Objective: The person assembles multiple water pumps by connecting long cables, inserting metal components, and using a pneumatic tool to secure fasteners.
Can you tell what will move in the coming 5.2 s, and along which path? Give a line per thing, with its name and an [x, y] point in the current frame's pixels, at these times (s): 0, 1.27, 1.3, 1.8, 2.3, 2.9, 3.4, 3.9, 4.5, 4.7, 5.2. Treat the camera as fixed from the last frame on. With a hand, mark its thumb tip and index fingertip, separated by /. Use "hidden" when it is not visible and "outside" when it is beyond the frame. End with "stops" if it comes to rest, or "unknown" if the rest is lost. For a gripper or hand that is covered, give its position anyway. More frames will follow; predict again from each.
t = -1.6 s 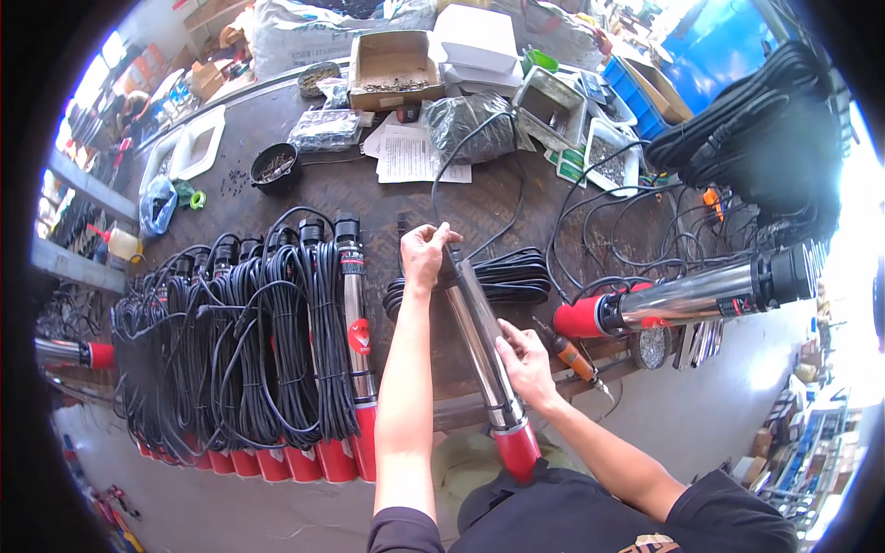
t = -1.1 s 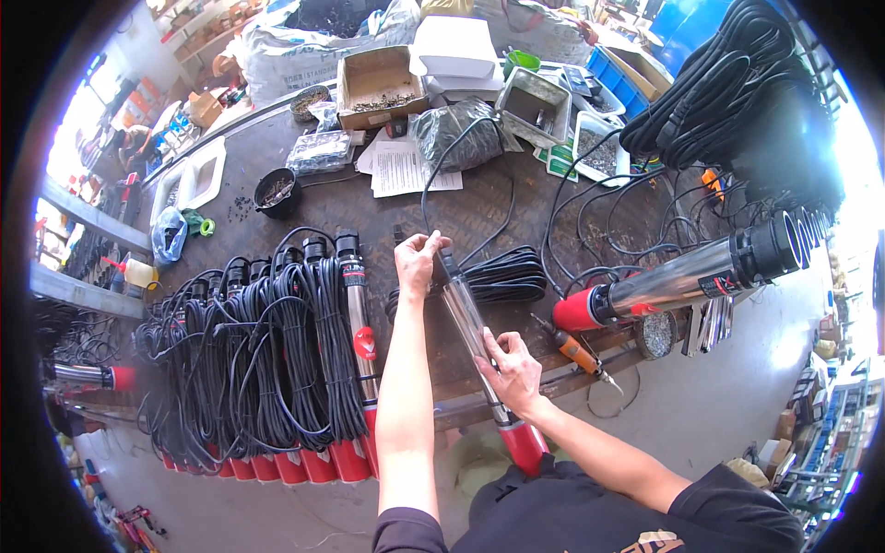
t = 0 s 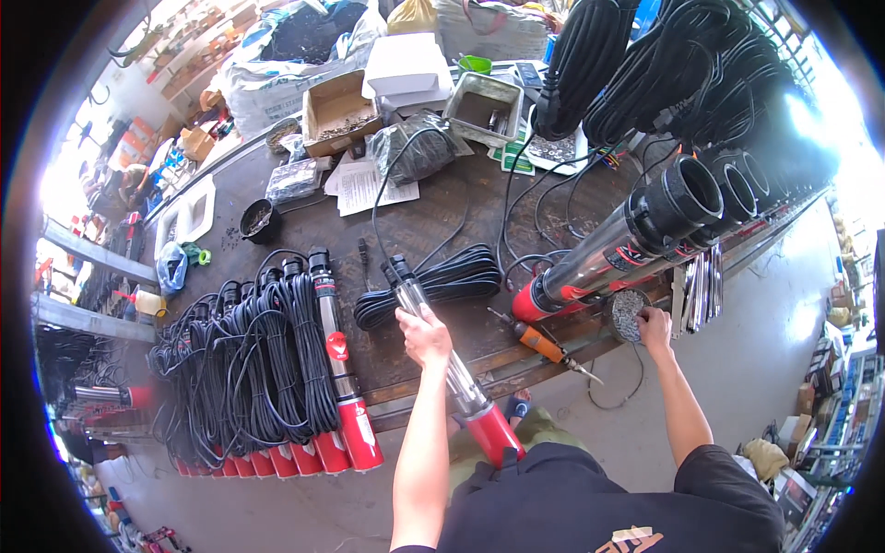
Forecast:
steel pump with red base: [449, 362] [437, 375] [437, 375] [439, 368] [443, 365] [446, 366] [427, 355] [431, 369] stops
orange pneumatic screwdriver: [541, 343] [541, 343] [541, 343] [541, 343] [541, 343] [540, 347] [459, 362] [437, 245] stops
left hand: [423, 305]/[397, 309] [435, 302]/[400, 294] [435, 303]/[400, 293] [431, 303]/[399, 293] [427, 306]/[395, 293] [427, 303]/[394, 290] [421, 309]/[389, 297] [433, 303]/[401, 290] stops
right hand: [637, 317]/[641, 314] [402, 276]/[416, 269] [404, 272]/[420, 266] [421, 283]/[419, 278] [460, 308]/[460, 317] [550, 330]/[539, 347] [448, 354]/[450, 297] [416, 245]/[415, 238] stops

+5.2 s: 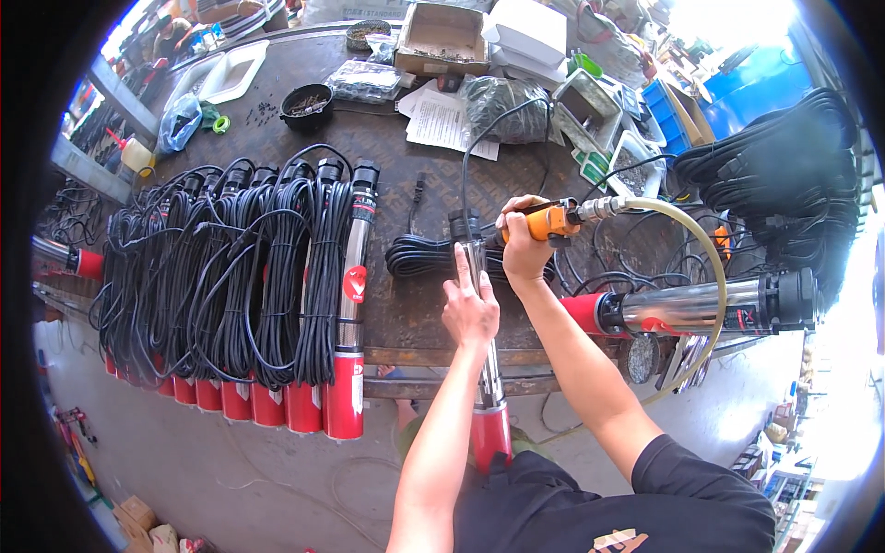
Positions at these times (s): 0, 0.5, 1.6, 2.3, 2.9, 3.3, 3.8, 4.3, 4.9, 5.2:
orange pneumatic screwdriver: [545, 223] [544, 224] [543, 217] [526, 219] [517, 216] [566, 284] [629, 483] [646, 489] [717, 469] [690, 472]
left hand: [485, 277]/[454, 248] [484, 277]/[454, 249] [486, 276]/[456, 245] [491, 274]/[464, 245] [497, 273]/[452, 260] [492, 272]/[453, 259] [631, 361]/[641, 353] [636, 336]/[629, 331] [608, 394]/[615, 403] [566, 417]/[578, 415]
right hand: [508, 212]/[519, 204] [510, 211]/[522, 206] [509, 207]/[517, 192] [495, 211]/[499, 198] [484, 212]/[488, 205] [520, 254]/[531, 244] [610, 465]/[617, 465] [633, 469]/[640, 471] [688, 450]/[697, 442] [661, 450]/[670, 440]

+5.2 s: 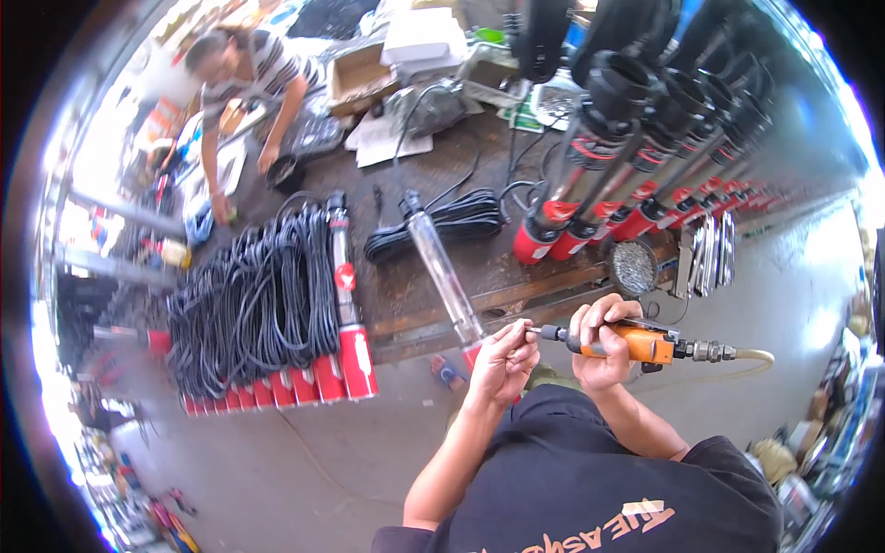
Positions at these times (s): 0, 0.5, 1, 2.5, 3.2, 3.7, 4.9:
steel pump with red base: [451, 294] [451, 294] [461, 297] [453, 301] [455, 300] [453, 295] [392, 262]
coiled black cable: [440, 227] [440, 227] [440, 227] [440, 227] [440, 227] [440, 227] [446, 160]
orange pneumatic screwdriver: [629, 341] [521, 329] [511, 296] [542, 328] [519, 316] [552, 308] [553, 284]
left hand: [515, 327]/[529, 324] [468, 324]/[475, 326] [487, 323]/[474, 340] [470, 327]/[476, 332] [472, 333]/[469, 348] [469, 329]/[462, 347] [424, 276]/[383, 270]
right hand: [605, 331]/[612, 316] [484, 324]/[488, 320] [479, 302]/[480, 291] [515, 322]/[521, 310] [486, 313]/[492, 304] [534, 293]/[531, 277] [445, 163]/[432, 159]

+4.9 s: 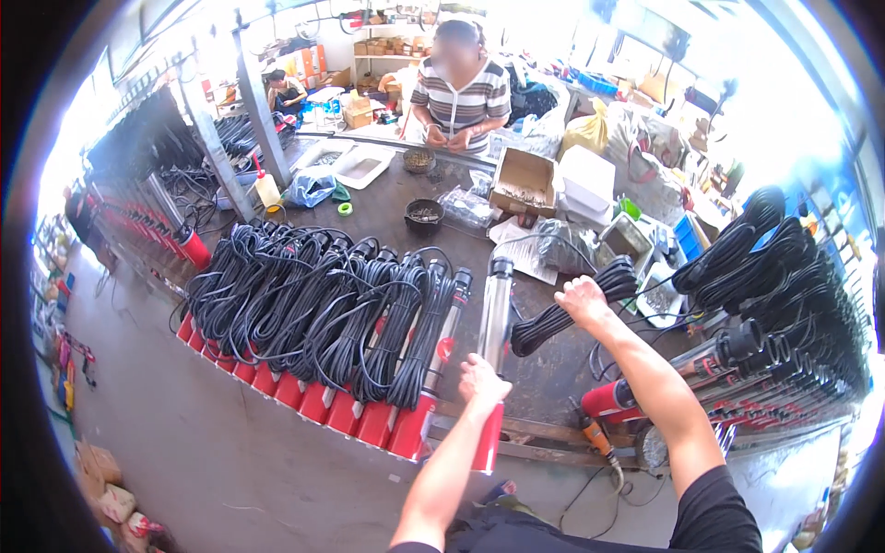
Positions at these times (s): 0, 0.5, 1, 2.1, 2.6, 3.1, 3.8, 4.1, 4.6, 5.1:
steel pump with red base: [489, 362] [469, 376] [462, 373] stops
steel pump with red base: [664, 379] [664, 379] [664, 379] [664, 379] [664, 379] [664, 379] [662, 365] [546, 371] [563, 444] [555, 439]
coiled black cable: [574, 307] [654, 295] [651, 343] [450, 345] stops
coiled black cable: [729, 242] [729, 242] [729, 242] [729, 242] [729, 242] [729, 242] [729, 242] [729, 242] [762, 218] [679, 306]
orange pneumatic screwdriver: [595, 434] [595, 434] [595, 434] [595, 434] [590, 431] [609, 460] [619, 449] stops
left hand: [506, 386]/[474, 362] [482, 389]/[466, 366] [510, 368]/[515, 369] unknown
right hand: [574, 310]/[567, 301] [659, 359]/[663, 286] [642, 415]/[604, 330] [517, 411]/[537, 395] [584, 443]/[603, 424] [602, 470]/[616, 450] [611, 461]/[631, 449] [601, 417]/[618, 400] [714, 235]/[736, 240] [664, 288]/[667, 279]

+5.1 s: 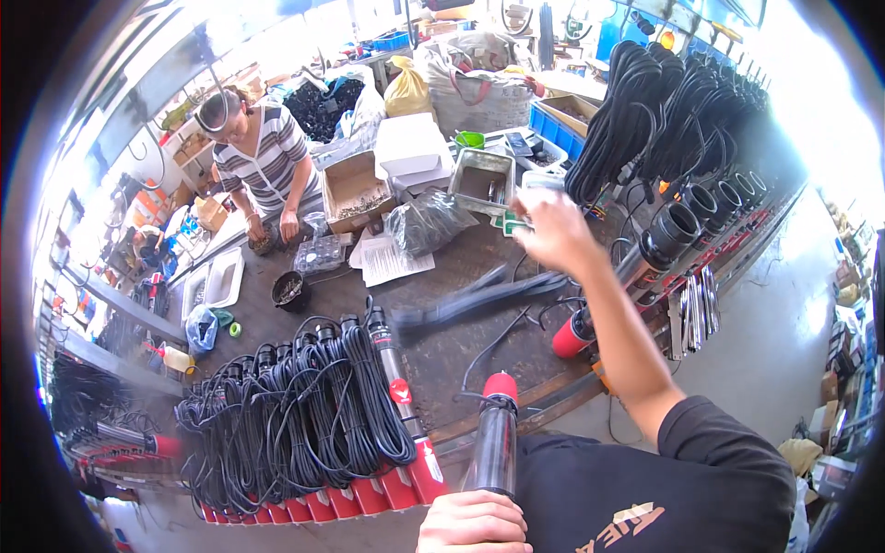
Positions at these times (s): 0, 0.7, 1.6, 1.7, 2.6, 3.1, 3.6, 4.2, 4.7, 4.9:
steel pump with red base: [495, 442] [487, 445] [465, 449] [460, 451] [421, 448] [486, 462] [547, 461] [530, 467] [531, 497] [529, 498]
coiled black cable: [477, 304] [477, 304] [468, 314] [463, 317] [476, 345] stops
metal cable guard strip: hidden hidden hidden hidden hidden hidden hidden [676, 318] [527, 386] [527, 385]
left hand: outside/[528, 549] outside/[500, 549] outside/[443, 546] outside/[438, 547] [336, 537]/[317, 522] [617, 536]/[615, 525] [653, 531]/[654, 519] [550, 484]/[536, 482] [527, 399]/[527, 371] [501, 405]/[504, 390]
right hand: [516, 226]/[515, 214] [494, 286]/[464, 309] [453, 326]/[466, 293] [451, 338]/[461, 305] [514, 380]/[517, 376] [494, 374]/[479, 397] [599, 382]/[595, 383] [677, 338]/[687, 342] [531, 399]/[527, 389] [515, 403]/[513, 376]

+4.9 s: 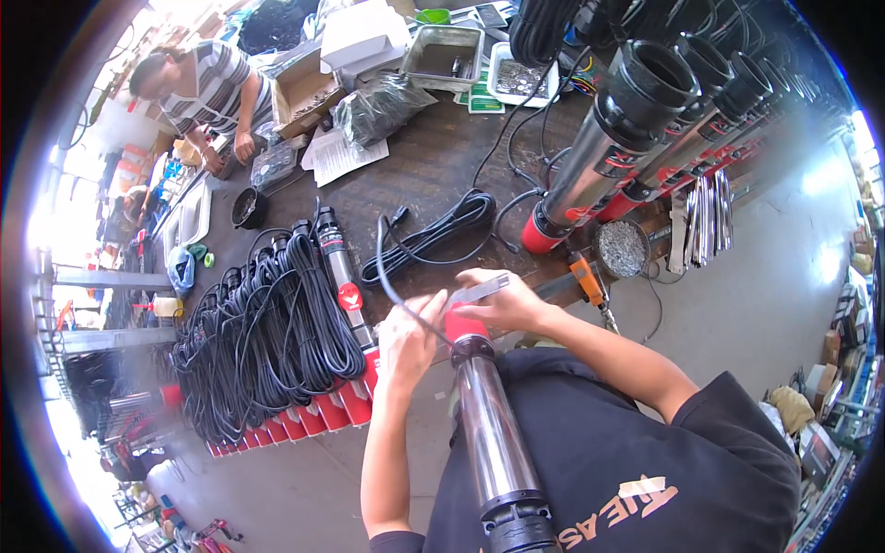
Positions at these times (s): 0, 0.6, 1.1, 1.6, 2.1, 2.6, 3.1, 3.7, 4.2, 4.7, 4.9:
steel pump with red base: [488, 418] [487, 420] [485, 420] [490, 416] [468, 418] [406, 262] [432, 271] [430, 269] [432, 274] [445, 267] [444, 265]
metal cable guard strip: [478, 289] [472, 345] [476, 351] [472, 349] hidden hidden hidden hidden hidden hidden hidden
left hand: [440, 315]/[443, 297] [460, 398]/[459, 354] [462, 381]/[454, 356] [465, 384]/[455, 357] [462, 381]/[439, 359] [404, 291]/[422, 303] [450, 297]/[441, 301] [471, 312]/[434, 299] [455, 301]/[449, 295] [475, 288]/[446, 290] [475, 287]/[448, 287]
right hand: [462, 311]/[462, 278] [508, 356]/[483, 341] [528, 368]/[497, 349] [511, 355]/[505, 345] [492, 386]/[434, 368] [416, 305]/[426, 276] [453, 294]/[448, 296] [448, 294]/[447, 290] [450, 293]/[448, 293] [630, 254]/[638, 249] [634, 255]/[639, 252]

